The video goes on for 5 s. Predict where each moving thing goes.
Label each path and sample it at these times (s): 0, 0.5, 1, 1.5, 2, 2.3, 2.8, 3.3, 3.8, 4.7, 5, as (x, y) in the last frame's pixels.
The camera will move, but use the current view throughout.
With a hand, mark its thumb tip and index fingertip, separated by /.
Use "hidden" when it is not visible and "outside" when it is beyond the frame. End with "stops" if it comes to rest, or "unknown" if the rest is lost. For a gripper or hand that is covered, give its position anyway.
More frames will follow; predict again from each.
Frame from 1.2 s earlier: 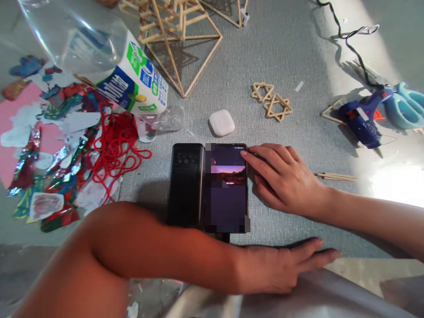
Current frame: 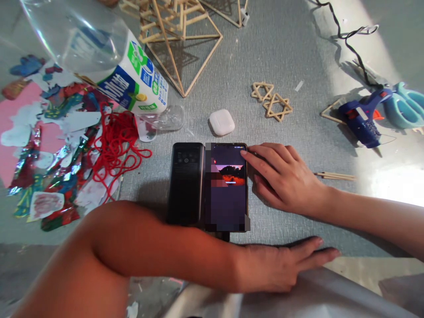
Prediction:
left hand: (287, 273)/(263, 254) (288, 273)/(270, 255) (287, 272)/(270, 252) (289, 273)/(284, 256) (288, 274)/(267, 254) (287, 273)/(289, 256) (287, 272)/(276, 250) (286, 271)/(263, 251) (287, 272)/(268, 251) (288, 274)/(270, 253) (287, 273)/(271, 253)

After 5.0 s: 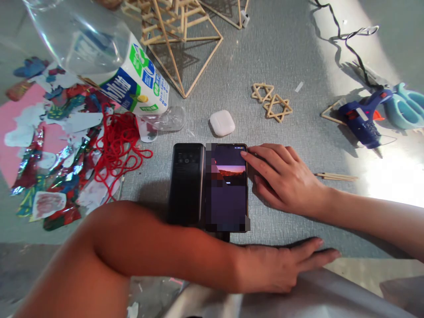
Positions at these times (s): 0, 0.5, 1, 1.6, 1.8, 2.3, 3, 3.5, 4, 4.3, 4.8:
left hand: (287, 274)/(272, 254) (289, 274)/(288, 260) (288, 274)/(270, 252) (290, 275)/(278, 252) (290, 274)/(281, 253) (290, 273)/(280, 252) (287, 274)/(263, 251) (294, 271)/(280, 246) (289, 277)/(263, 249) (260, 240)/(251, 245) (282, 255)/(270, 225)

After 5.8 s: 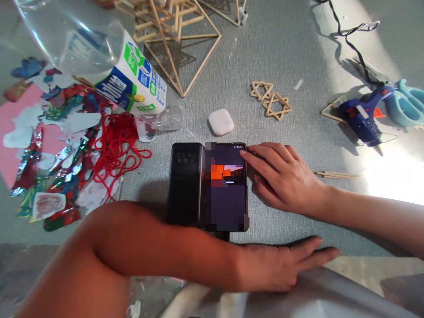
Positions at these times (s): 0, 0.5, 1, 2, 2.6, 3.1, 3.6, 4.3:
left hand: (269, 249)/(259, 246) (289, 266)/(275, 223) (248, 225)/(236, 233) (289, 275)/(283, 245) (290, 275)/(282, 246) (290, 275)/(294, 258) (290, 276)/(292, 260) (291, 273)/(281, 231)

